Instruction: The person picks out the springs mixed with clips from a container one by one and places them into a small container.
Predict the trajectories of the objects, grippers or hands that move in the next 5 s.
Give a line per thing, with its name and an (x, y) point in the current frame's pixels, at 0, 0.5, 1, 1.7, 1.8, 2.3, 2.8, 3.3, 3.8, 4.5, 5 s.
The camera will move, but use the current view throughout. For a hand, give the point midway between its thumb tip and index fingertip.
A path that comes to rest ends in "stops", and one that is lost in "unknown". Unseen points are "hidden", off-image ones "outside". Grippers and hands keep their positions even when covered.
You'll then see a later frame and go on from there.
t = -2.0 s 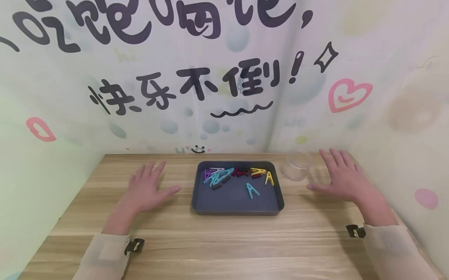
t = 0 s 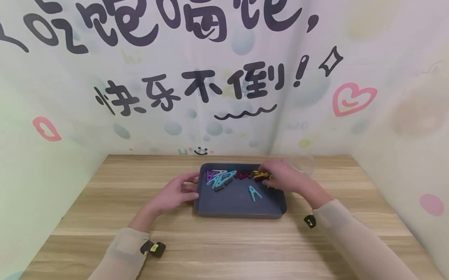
red spring: (259, 179) (260, 179) (259, 179) (259, 179) (261, 178) (273, 169) (294, 160) (301, 159) (299, 181) stops
right hand: (260, 178) (259, 182) (258, 183) (258, 181) (259, 180) (274, 171) (293, 163) (300, 162) (293, 154) (272, 162) (259, 170)

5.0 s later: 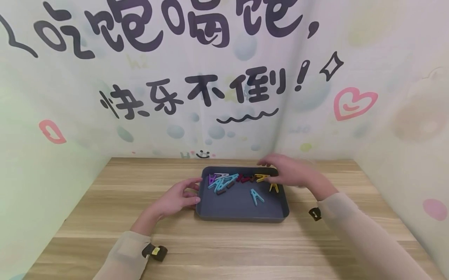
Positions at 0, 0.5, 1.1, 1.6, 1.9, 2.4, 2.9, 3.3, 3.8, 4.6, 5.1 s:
dark brown spring: (253, 180) (253, 180) (253, 180) (253, 181) (252, 182) (253, 182) (259, 178) (272, 172) (288, 166) (304, 163) (294, 180)
right hand: (261, 172) (252, 178) (253, 182) (253, 184) (253, 187) (252, 186) (259, 181) (269, 176) (287, 169) (303, 166) (296, 159)

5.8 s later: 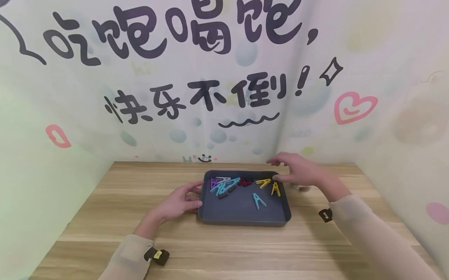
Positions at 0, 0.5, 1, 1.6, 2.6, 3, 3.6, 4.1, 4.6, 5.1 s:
red spring: (247, 184) (247, 184) (247, 184) (247, 184) (248, 185) (248, 183) (255, 181) (268, 175) (283, 171) (300, 166)
right hand: (269, 171) (257, 177) (248, 183) (246, 187) (246, 189) (247, 186) (255, 183) (267, 177) (282, 172) (299, 169)

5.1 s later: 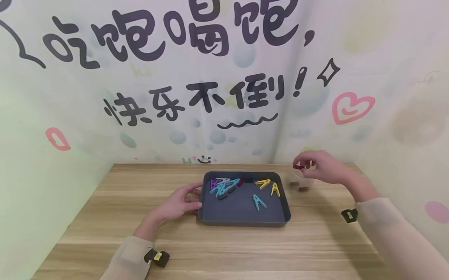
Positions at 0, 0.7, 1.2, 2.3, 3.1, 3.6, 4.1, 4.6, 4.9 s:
red spring: (299, 166) (305, 165) (302, 182) hidden hidden hidden hidden hidden hidden
right hand: (297, 169) (303, 167) (296, 164) (256, 179) (249, 182) (251, 184) (252, 186) stops

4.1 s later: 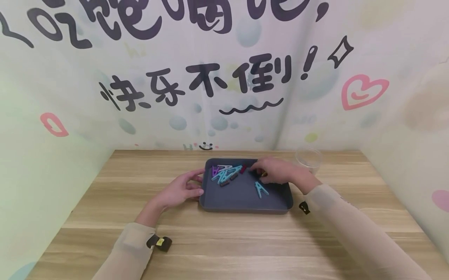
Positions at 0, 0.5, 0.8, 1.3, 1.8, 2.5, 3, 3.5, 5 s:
black spring: (253, 171) (255, 174) (255, 175) (257, 175) (270, 170) (295, 160) (309, 154) (311, 152) hidden
right hand: (254, 175) (254, 175) (254, 176) (255, 175) (269, 170) (293, 161) (308, 156) (310, 154) (267, 161)

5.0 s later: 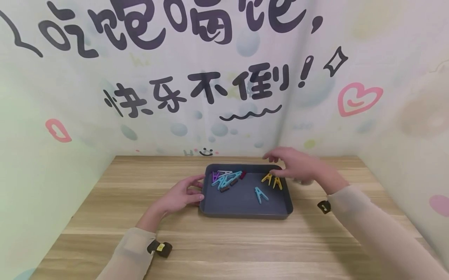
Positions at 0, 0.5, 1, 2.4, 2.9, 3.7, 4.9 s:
red spring: (243, 175) (243, 175) (243, 175) (247, 179) (249, 179) (251, 181) (285, 168)
right hand: (267, 166) (251, 172) (245, 178) (247, 182) (248, 182) (249, 183) (283, 171)

